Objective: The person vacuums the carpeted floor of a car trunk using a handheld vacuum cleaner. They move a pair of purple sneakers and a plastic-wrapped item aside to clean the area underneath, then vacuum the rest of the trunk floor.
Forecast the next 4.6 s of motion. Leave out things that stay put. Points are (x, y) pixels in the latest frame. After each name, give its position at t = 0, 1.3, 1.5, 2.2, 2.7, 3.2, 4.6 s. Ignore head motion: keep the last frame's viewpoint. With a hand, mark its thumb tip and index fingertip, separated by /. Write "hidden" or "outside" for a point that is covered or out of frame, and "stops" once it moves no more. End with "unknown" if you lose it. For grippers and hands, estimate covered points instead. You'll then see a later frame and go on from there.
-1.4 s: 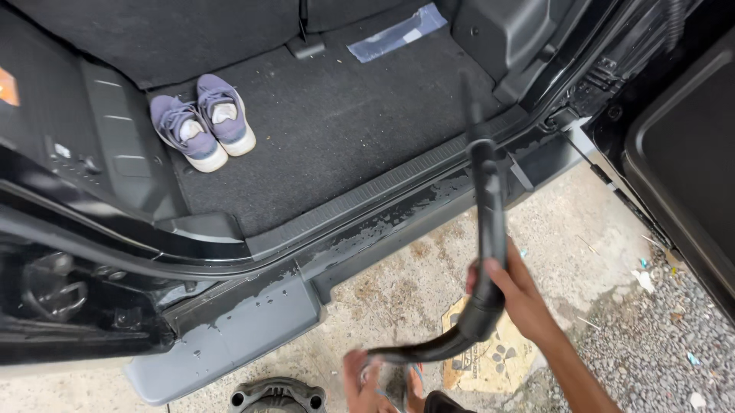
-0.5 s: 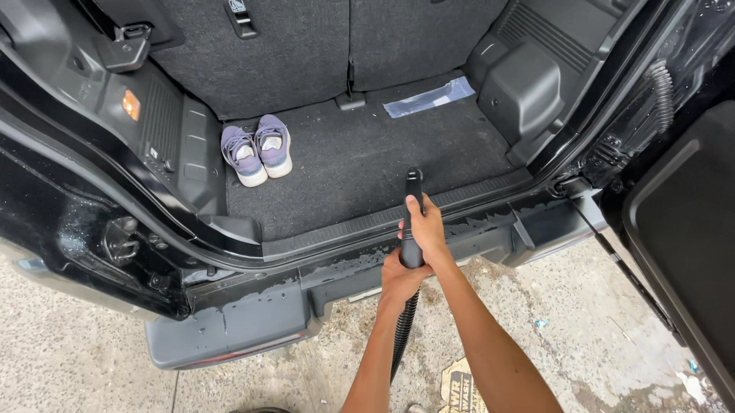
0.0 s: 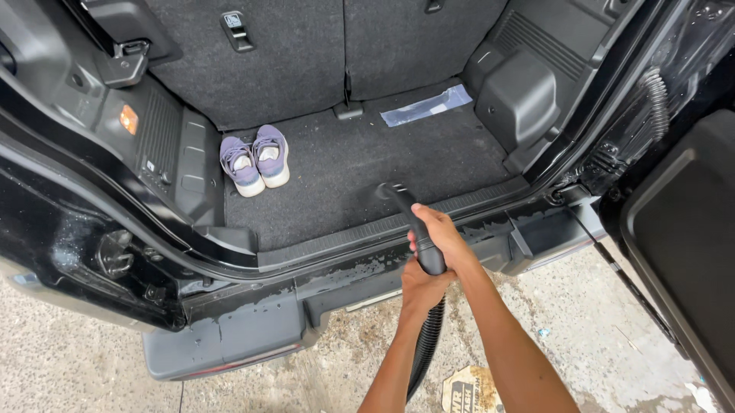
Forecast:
black vacuum wand with hose: (418, 225) (403, 224) (417, 221) (407, 231) (412, 201) (410, 198) (450, 157)
left hand: (456, 274)/(437, 262) (451, 260)/(426, 254) (460, 264)/(438, 254) (461, 265)/(429, 257) (439, 246)/(421, 233) (425, 244)/(415, 232) (490, 187)/(468, 183)
right hand: (411, 207)/(408, 217) (387, 200)/(397, 206) (405, 197)/(411, 207) (389, 211)/(408, 216) (409, 174)/(410, 189) (408, 174)/(410, 184) (440, 139)/(440, 152)

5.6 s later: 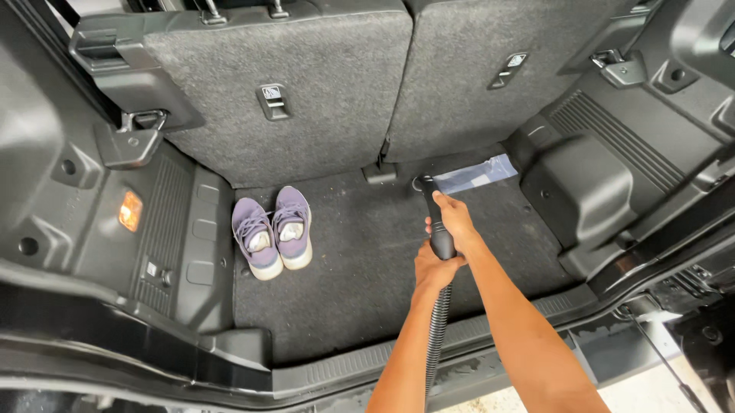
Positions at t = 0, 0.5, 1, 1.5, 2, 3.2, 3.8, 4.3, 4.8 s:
black vacuum wand with hose: (436, 218) (410, 208) (409, 206) (416, 190) (426, 191) (420, 219) (363, 228) (347, 212) (351, 198)
left hand: (469, 263)/(448, 250) (440, 250)/(422, 239) (449, 244)/(426, 238) (451, 223)/(430, 221) (464, 227)/(440, 220) (445, 274)/(433, 261) (398, 272)/(388, 260) (387, 241)/(367, 238) (383, 229)/(365, 224)
right hand: (434, 193)/(431, 204) (406, 186)/(404, 196) (397, 184)/(398, 198) (408, 168)/(407, 184) (413, 167)/(417, 186) (422, 198)/(418, 214) (352, 208)/(354, 221) (333, 191)/(334, 205) (340, 179)/(343, 193)

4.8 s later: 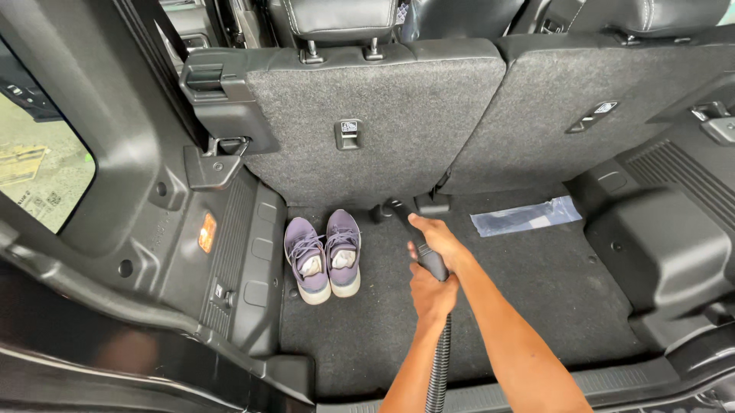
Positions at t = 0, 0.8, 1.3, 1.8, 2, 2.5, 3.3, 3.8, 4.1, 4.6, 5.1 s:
black vacuum wand with hose: (418, 240) (418, 233) (448, 247) (479, 269) (515, 263) (682, 263) outside (648, 245) (585, 238) (576, 229) (554, 227)
long flat plastic-wrapped item: (526, 217) (526, 217) (526, 217) (526, 217) (526, 217) (526, 217) (512, 235) (389, 273) stops
left hand: (453, 278)/(432, 269) (458, 265)/(433, 260) (481, 292)/(460, 283) (540, 306)/(498, 299) (575, 306)/(525, 293) (563, 306)/(566, 300) (466, 264)/(466, 260) (470, 307)/(436, 296) (648, 296)/(612, 270) (597, 281)/(581, 272) (600, 269)/(577, 264)
right hand: (408, 218)/(407, 231) (405, 212)/(407, 228) (446, 223)/(440, 238) (463, 245)/(461, 259) (504, 242)/(500, 260) (692, 247)/(675, 268) outside/(731, 290) (645, 240)/(641, 238) (574, 217)/(568, 224) (574, 212)/(567, 226) (544, 210)/(546, 221)

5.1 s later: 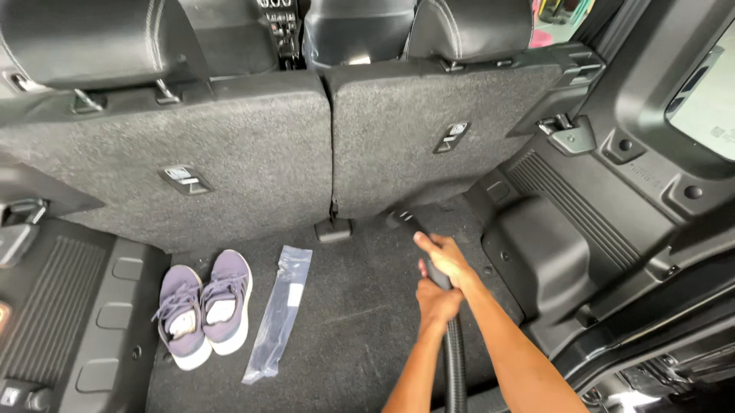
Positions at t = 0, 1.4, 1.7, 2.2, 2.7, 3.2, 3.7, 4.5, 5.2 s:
black vacuum wand with hose: (425, 250) (436, 289) (450, 319) (455, 324) (486, 314) (498, 302) (513, 294) (511, 248) (516, 242)
left hand: (463, 292)/(450, 286) (461, 344)/(458, 343) (481, 372)/(477, 366) (487, 384)/(482, 379) (524, 380)/(519, 369) (542, 367)/(525, 348) (566, 336)/(541, 324) (542, 296)/(529, 286) (560, 275)/(535, 270)
right hand: (413, 235)/(424, 243) (428, 267)/(429, 286) (437, 292)/(445, 314) (447, 298)/(447, 319) (478, 290)/(485, 300) (488, 283)/(491, 299) (499, 276)/(501, 291) (503, 228)/(505, 245) (506, 222)/(505, 236)

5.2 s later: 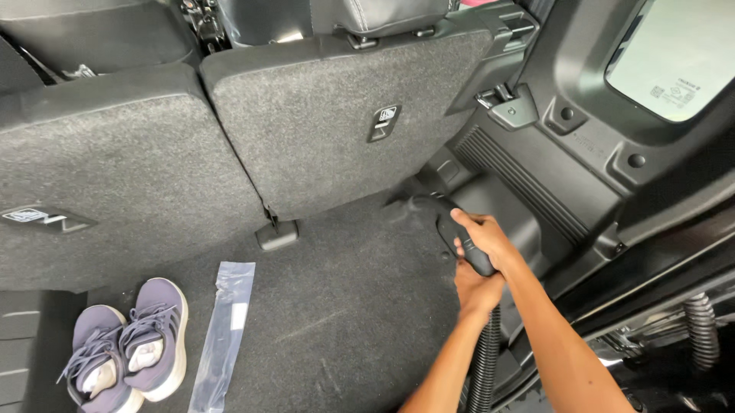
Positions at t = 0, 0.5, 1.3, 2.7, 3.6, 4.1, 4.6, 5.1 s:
black vacuum wand with hose: (463, 234) (459, 230) (452, 236) (496, 355) outside outside outside outside
left hand: (508, 269)/(485, 262) (495, 272)/(482, 265) (485, 286)/(481, 277) outside/(497, 402) outside outside outside outside
right hand: (450, 213)/(453, 227) (452, 209)/(454, 222) (446, 214)/(452, 228) (487, 312)/(488, 309) (486, 408)/(493, 375) outside outside outside

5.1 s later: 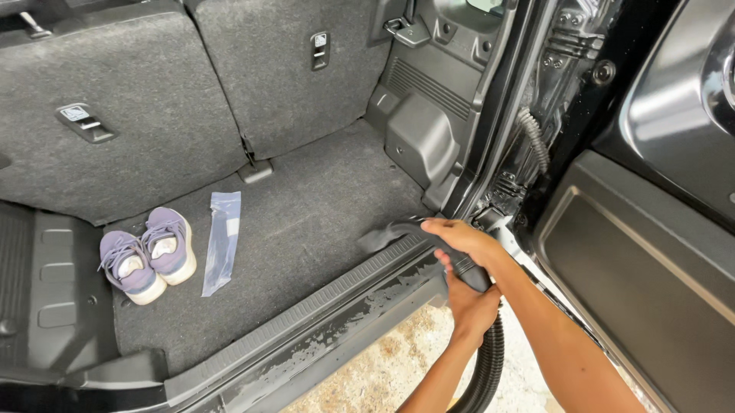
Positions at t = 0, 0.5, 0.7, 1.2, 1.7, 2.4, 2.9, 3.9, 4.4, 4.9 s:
black vacuum wand with hose: (444, 245) (384, 266) (412, 240) (392, 254) (367, 291) (330, 295) (335, 293) (343, 249) (383, 226) (397, 213)
left hand: (500, 283)/(449, 265) (443, 283)/(403, 276) (469, 268)/(424, 256) (441, 291)/(409, 276) (411, 340)/(388, 311) (363, 350)/(347, 319) (371, 358)/(355, 315) (374, 285)/(347, 267) (404, 265)/(387, 241) (417, 255)/(397, 230)
right hand: (422, 229)/(424, 223) (357, 254)/(362, 233) (391, 217)/(396, 215) (370, 229)/(377, 225) (343, 266)/(356, 254) (312, 263)/(326, 255) (318, 258)/(334, 252) (310, 243)/(334, 224) (359, 215)/(375, 203) (385, 202)/(394, 195)

